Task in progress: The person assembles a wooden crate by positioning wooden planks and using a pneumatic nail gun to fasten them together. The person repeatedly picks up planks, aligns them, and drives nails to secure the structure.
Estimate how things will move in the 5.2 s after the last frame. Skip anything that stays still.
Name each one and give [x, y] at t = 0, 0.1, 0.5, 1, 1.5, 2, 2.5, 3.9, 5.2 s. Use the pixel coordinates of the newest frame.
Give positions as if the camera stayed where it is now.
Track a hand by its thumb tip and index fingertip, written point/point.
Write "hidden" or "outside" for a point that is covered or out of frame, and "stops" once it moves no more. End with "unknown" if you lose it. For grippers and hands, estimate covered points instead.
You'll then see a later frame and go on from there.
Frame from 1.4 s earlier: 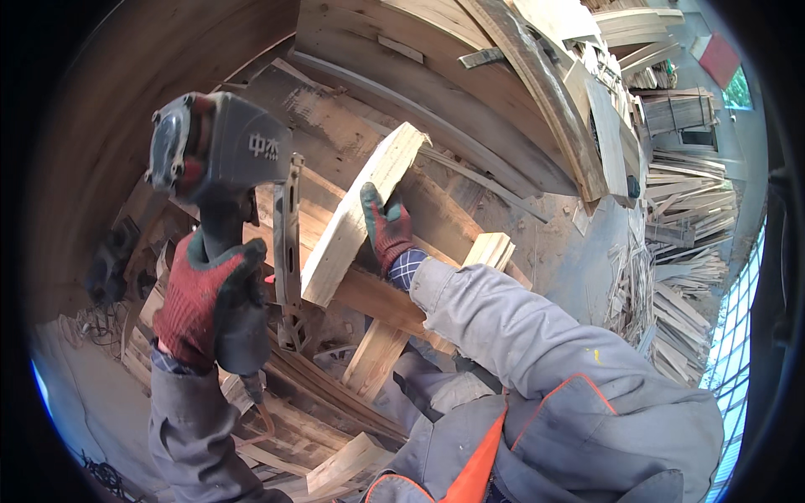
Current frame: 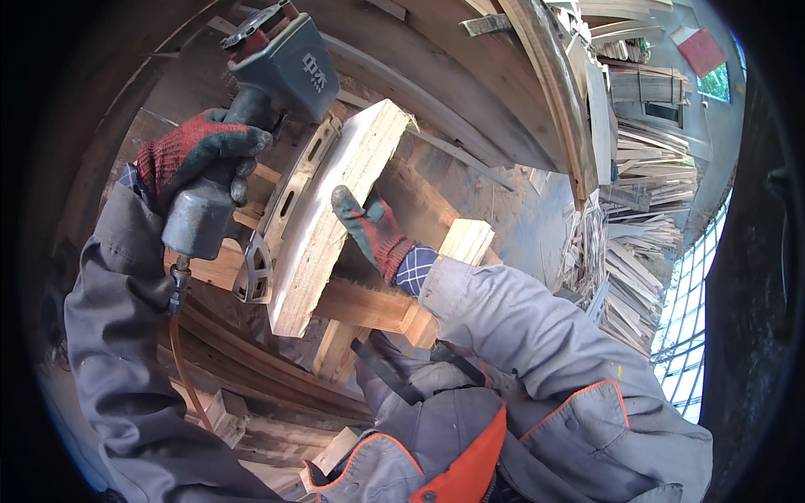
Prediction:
grey pneumatic nail gun: [262, 107] [257, 107] [248, 122] [229, 160] [235, 169] [210, 216] [194, 254] [185, 302] outside
left hand: [263, 138]/[264, 142] [262, 137]/[265, 144] [245, 158]/[255, 162] [231, 203]/[246, 194] [239, 219]/[246, 203] [218, 267]/[223, 245] [206, 307]/[212, 281] [201, 355]/[206, 347] outside
right hand: [344, 207]/[350, 192] [350, 203]/[346, 191] [371, 189]/[340, 188] [372, 184]/[341, 178] [372, 180]/[340, 175] [359, 189]/[343, 174] [353, 196]/[350, 175] [360, 183]/[342, 168] [336, 165]/[315, 162]

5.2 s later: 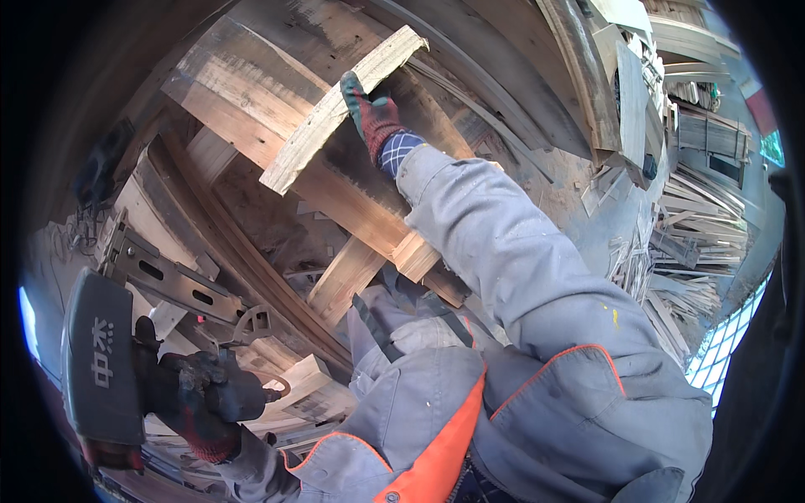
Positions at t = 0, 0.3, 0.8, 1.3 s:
grey pneumatic nail gun: [132, 371] [209, 484] outside [413, 502]
left hand: [190, 380]/[196, 373] [253, 474]/[259, 462] outside [393, 488]/[394, 477]
right hand: [365, 82]/[350, 81] [417, 105]/[410, 103] [453, 309]/[441, 303] [372, 454]/[369, 444]

